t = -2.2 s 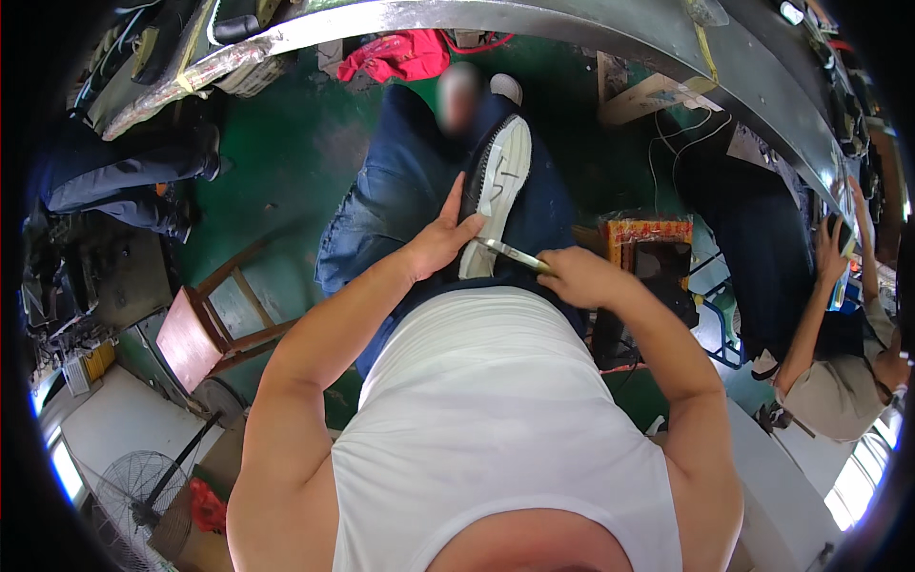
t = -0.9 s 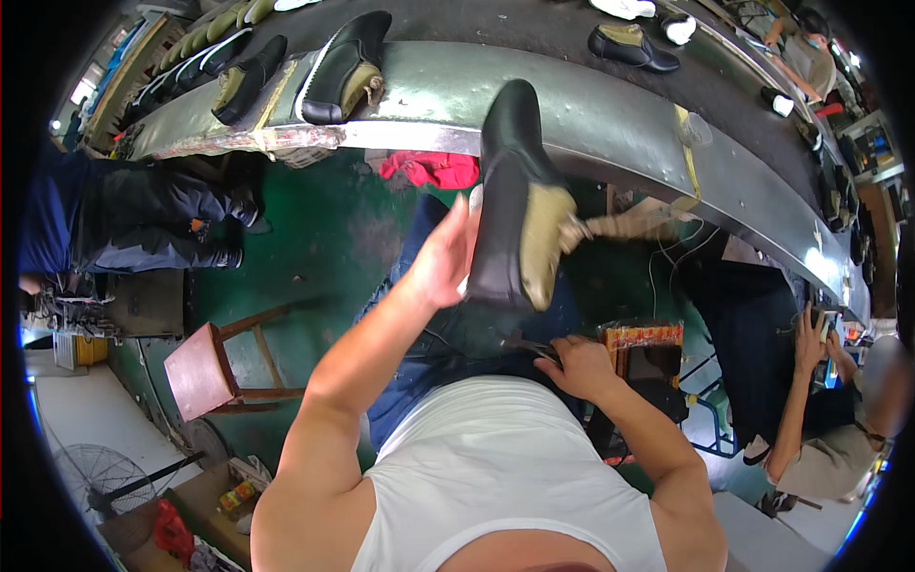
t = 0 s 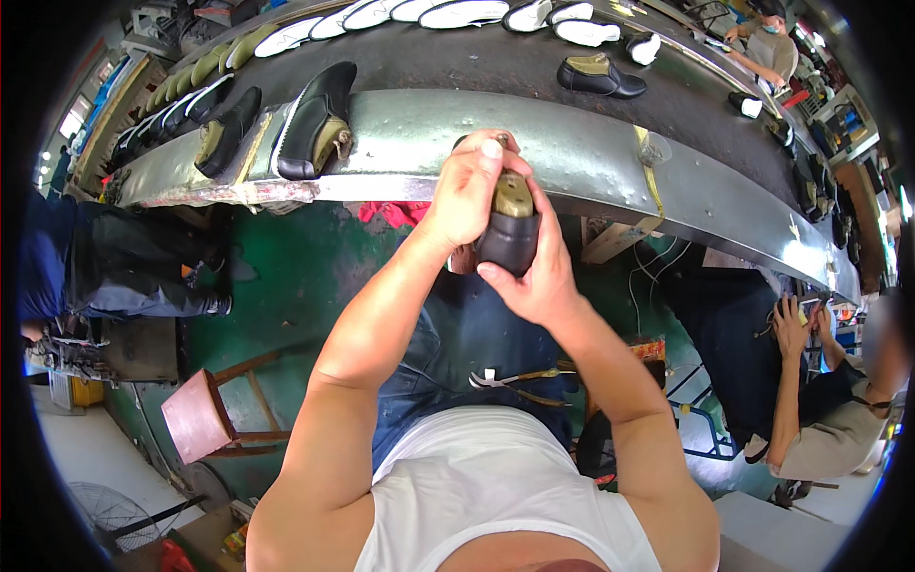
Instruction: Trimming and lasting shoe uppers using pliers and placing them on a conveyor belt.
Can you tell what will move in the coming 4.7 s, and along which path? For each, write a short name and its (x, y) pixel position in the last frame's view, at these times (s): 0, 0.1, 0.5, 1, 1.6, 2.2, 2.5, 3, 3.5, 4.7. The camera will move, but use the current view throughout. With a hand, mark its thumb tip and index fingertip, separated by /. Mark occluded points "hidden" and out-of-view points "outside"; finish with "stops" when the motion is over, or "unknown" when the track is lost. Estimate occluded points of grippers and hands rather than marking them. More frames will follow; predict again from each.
metal lasting pliers: (518, 380) (518, 380) (518, 380) (518, 380) (518, 380) (540, 382) (564, 332) (504, 327) (448, 334) (435, 281)
black shoe on last: (500, 214) (498, 216) (485, 207) (530, 72) (566, 72) stops
black shoe on last: (315, 122) (315, 122) (315, 122) (324, 121) (338, 110) (404, 275) (471, 337) (448, 326) (415, 334) (423, 354)
left hand: (493, 146)/(524, 170) (505, 159)/(524, 185) (481, 240)/(483, 274) (343, 80)/(307, 64) (339, 108)/(299, 92) (395, 299)/(387, 272) (475, 336)/(446, 306) (460, 293)/(453, 245) (394, 292)/(391, 262) (432, 389)/(408, 328)
right hand: (479, 271)/(537, 187) (473, 279)/(538, 207) (471, 302)/(519, 237) (537, 69)/(537, 68) (535, 189)/(548, 158) (546, 399)/(548, 378) (562, 357)/(558, 343) (506, 358)/(498, 348) (456, 355)/(446, 355) (434, 314)/(427, 301)

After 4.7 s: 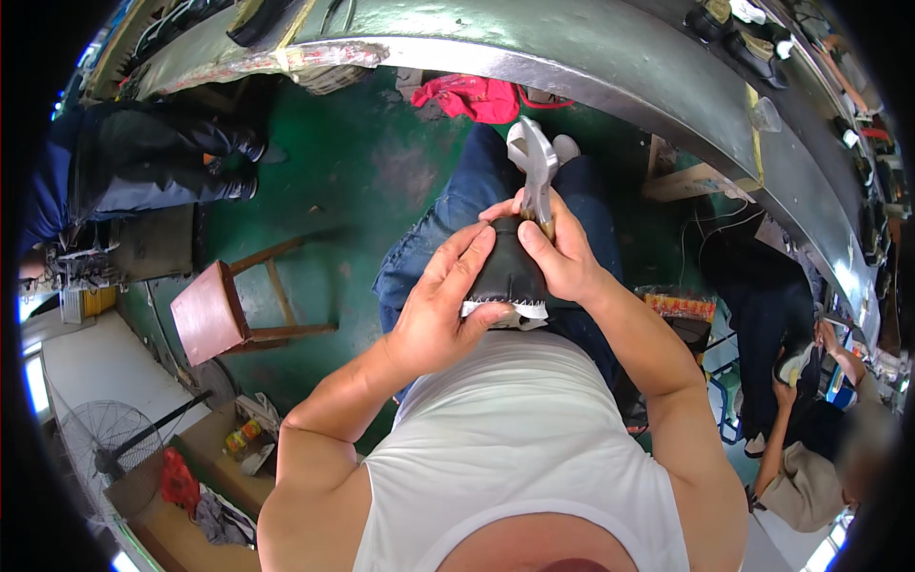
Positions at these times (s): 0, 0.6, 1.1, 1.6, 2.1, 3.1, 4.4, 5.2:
metal lasting pliers: (536, 183) (561, 164) (577, 278) (556, 273) (564, 268) (577, 231) (586, 265) (581, 268)
black shoe on last: (508, 269) (515, 245) (548, 247) (542, 241) (555, 240) (546, 244) (544, 234) (551, 240)
left hand: (506, 312)/(495, 234) (485, 252)/(481, 235) (519, 273)/(542, 227) (499, 216)/(519, 227) (517, 223)/(520, 221) (511, 250)/(497, 226) (522, 226)/(512, 229) (544, 245)/(532, 210)
right hand: (528, 222)/(518, 204) (552, 166)/(551, 181) (586, 306)/(586, 283) (560, 291)/(562, 278) (574, 290)/(577, 276) (578, 246)/(588, 249) (588, 299)/(592, 295) (581, 285)/(586, 273)

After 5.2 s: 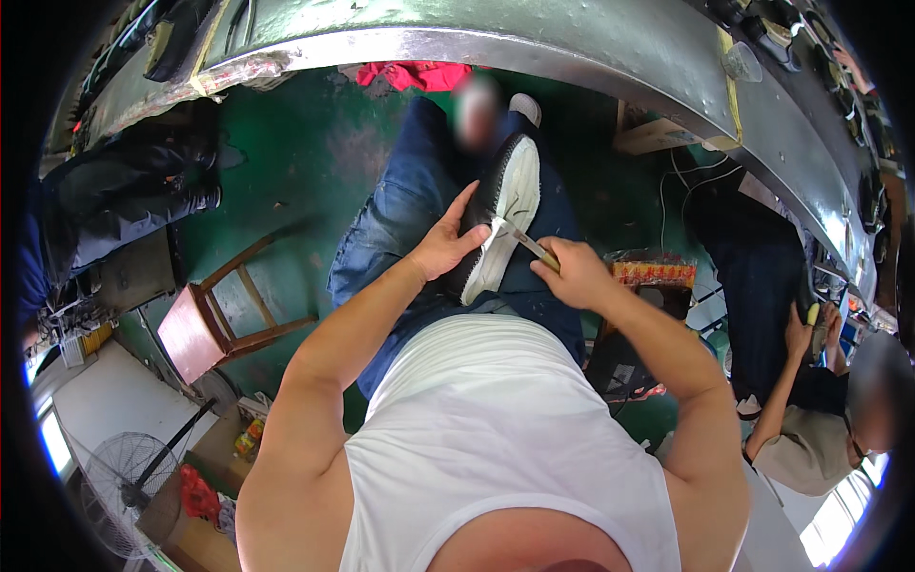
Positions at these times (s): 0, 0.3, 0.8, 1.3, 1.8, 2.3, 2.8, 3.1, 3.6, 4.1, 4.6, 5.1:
metal lasting pliers: (532, 246) (544, 218) (537, 239) (568, 203) (530, 182) (520, 220) (540, 230) (534, 270) (529, 256) stops
black shoe on last: (499, 217) (503, 220) (503, 218) (508, 216) (503, 215) (499, 212) (497, 216) (475, 226) (471, 209) outside outside outside
left hand: (488, 226)/(477, 187) (495, 230)/(473, 184) (491, 229)/(495, 184) (496, 224)/(505, 181) (497, 227)/(498, 184) (484, 260)/(463, 207) (483, 250)/(467, 200) (441, 199)/(486, 210) (418, 184)/(486, 193) (501, 14)/(498, 10) outside outside
right hand: (534, 264)/(540, 250) (569, 221)/(571, 199) (534, 250)/(524, 256) (570, 208)/(561, 227) (541, 196)/(553, 221) (529, 247)/(549, 254) (547, 249)/(542, 262) (540, 291)/(562, 283) (521, 272)/(524, 242) outside outside outside

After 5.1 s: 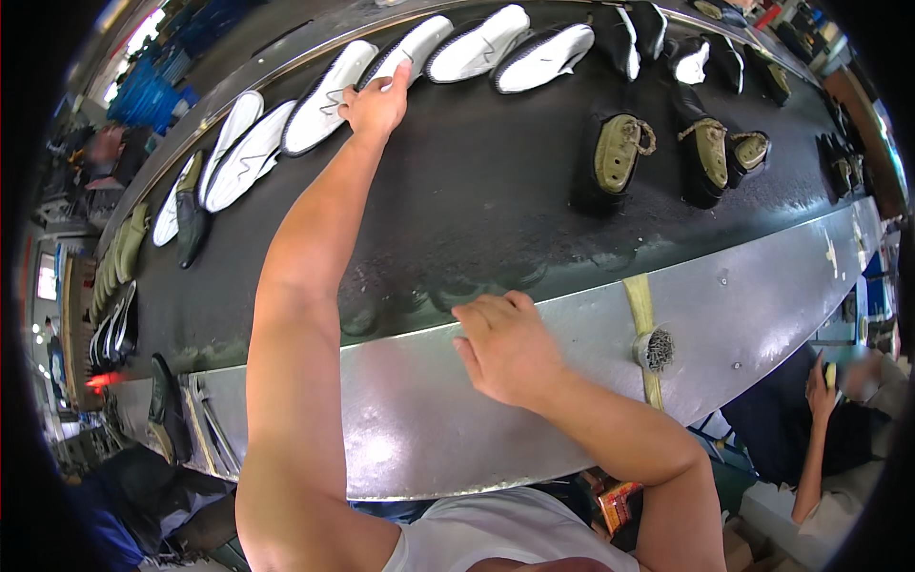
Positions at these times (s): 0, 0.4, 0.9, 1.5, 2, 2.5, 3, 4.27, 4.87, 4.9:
metal lasting pliers: (520, 524) (520, 524) (520, 524) (522, 528) (530, 556) (479, 537) (479, 494) (500, 540) (524, 485) (527, 483)
black shoe with white insole: (478, 44) (476, 53) (290, 389) (298, 411) outside (446, 561) (450, 550) outside (482, 524) (484, 525)
black shoe with white insole: (407, 54) (417, 46) (236, 348) (244, 409) stops
left hand: (408, 65)/(384, 83) (443, 78)/(402, 86) (250, 436)/(232, 426) (312, 340)/(271, 293) (422, 541)/(369, 499) (427, 528)/(411, 494) (426, 516)/(420, 480) (485, 559)/(452, 550) (467, 530)/(471, 501) (469, 535)/(473, 502)
right hand: (462, 342)/(463, 311) (450, 350)/(453, 321) (439, 334)/(440, 308) (543, 541)/(553, 525) outside/(531, 564) (487, 557)/(479, 549) (487, 515)/(489, 502) (485, 571)/(489, 546) (509, 516)/(513, 499) (513, 516)/(516, 499)

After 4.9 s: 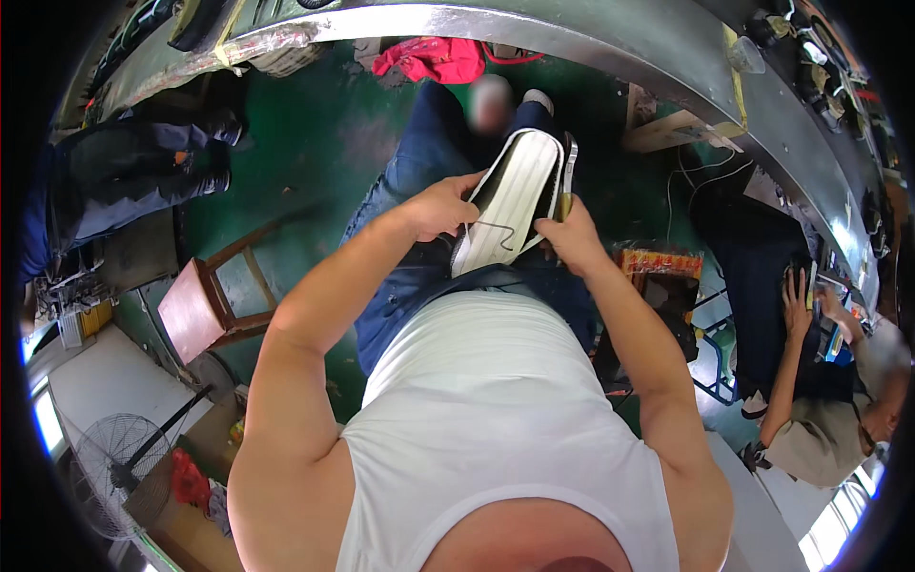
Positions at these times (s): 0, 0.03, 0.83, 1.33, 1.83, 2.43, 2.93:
metal lasting pliers: (566, 183) (570, 184) (531, 234) (550, 201) (550, 183) (593, 160) (578, 123)
black shoe with white insole: (508, 203) (510, 204) (519, 191) (527, 192) (524, 191) (485, 197) (524, 221)
left hand: (481, 211)/(499, 182) (482, 217)/(500, 183) (470, 188)/(476, 185) (500, 212)/(509, 175) (504, 212)/(520, 177) (508, 138)/(500, 124) (548, 194)/(560, 149)
right hand: (536, 215)/(543, 203) (538, 219)/(545, 208) (553, 257)/(554, 243) (569, 228)/(573, 216) (549, 198)/(562, 195) (582, 185)/(587, 189) (561, 179)/(564, 150)

